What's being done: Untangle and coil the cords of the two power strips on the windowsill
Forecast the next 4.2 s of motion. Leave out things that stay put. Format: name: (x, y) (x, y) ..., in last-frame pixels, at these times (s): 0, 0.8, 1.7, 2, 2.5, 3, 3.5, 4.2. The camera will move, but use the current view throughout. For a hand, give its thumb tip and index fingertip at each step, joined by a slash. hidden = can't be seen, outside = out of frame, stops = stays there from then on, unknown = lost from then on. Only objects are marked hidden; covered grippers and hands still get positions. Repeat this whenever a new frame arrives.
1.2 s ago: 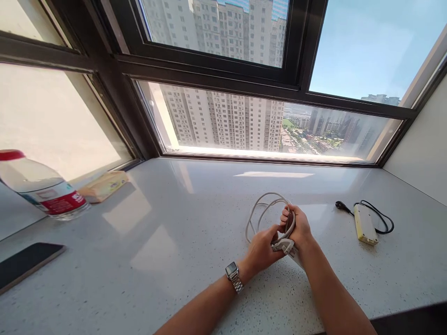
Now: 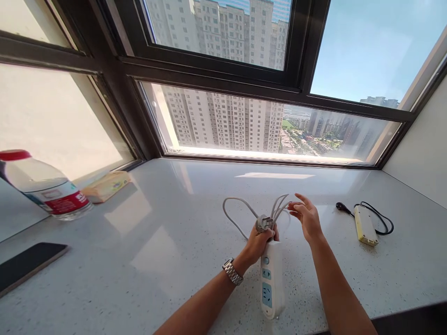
white power strip with grey cord: (271, 278) (231, 315) (252, 249) (250, 247) (248, 234) (264, 214) (303, 177) (309, 177)
left hand: (275, 234)/(274, 238) (279, 300)/(268, 303) (256, 209)/(247, 219) (255, 209)/(245, 216) (248, 210)/(244, 211) (259, 220)/(263, 217) (261, 222)/(263, 224) (261, 222)/(262, 227)
right hand: (295, 206)/(295, 195) (263, 237)/(263, 211) (283, 212)/(285, 216) (284, 210)/(283, 213) (286, 208)/(288, 209) (305, 202)/(308, 206) (333, 204)/(337, 205) (293, 207)/(290, 207)

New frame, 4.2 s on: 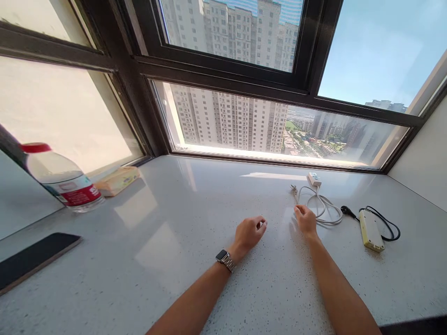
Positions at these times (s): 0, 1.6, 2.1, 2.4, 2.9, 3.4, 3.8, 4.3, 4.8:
yellow power strip with black cord: (371, 230) (371, 230) (371, 230) (371, 230) (377, 238) (377, 246) (371, 240) (372, 234) (370, 234)
left hand: (265, 222)/(265, 227) (267, 224)/(268, 226) (268, 227)/(268, 228) (268, 228)/(269, 230) (269, 229)/(269, 230) (271, 230)/(271, 232) stops

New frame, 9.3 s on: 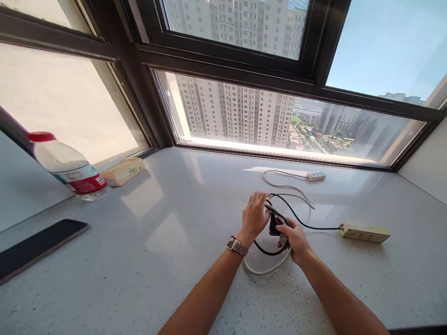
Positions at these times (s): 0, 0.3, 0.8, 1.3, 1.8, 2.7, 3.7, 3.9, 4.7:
yellow power strip with black cord: (365, 233) (366, 232) (365, 234) (360, 232) (359, 231) (354, 227) (280, 197) (251, 185) (198, 179)
left hand: (263, 209)/(271, 198) (285, 239)/(283, 220) (288, 230)/(277, 216) (271, 218)/(264, 204) (263, 232)/(268, 221) (241, 204)/(245, 195) (298, 229)/(304, 208) (279, 209)/(278, 202) (256, 222)/(253, 212)
right hand: (276, 225)/(275, 221) (281, 219)/(279, 220) (279, 220)/(274, 217) (279, 222)/(275, 223) (290, 209)/(290, 221) (280, 219)/(286, 207) (301, 201)/(296, 195) (295, 199)/(292, 197) (328, 183)/(333, 183)

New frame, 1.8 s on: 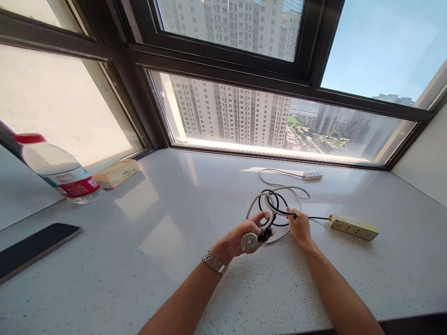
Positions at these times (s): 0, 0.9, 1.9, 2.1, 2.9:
yellow power strip with black cord: (353, 227) (349, 224) (277, 197) (248, 186) (195, 181)
left hand: (261, 232)/(266, 220) (238, 205)/(242, 196) (296, 229)/(301, 207) (276, 209)/(275, 202) (254, 222)/(250, 212)
right hand: (288, 209)/(288, 220) (277, 219)/(283, 207) (298, 201)/(293, 194) (292, 198)/(289, 197) (324, 183)/(329, 182)

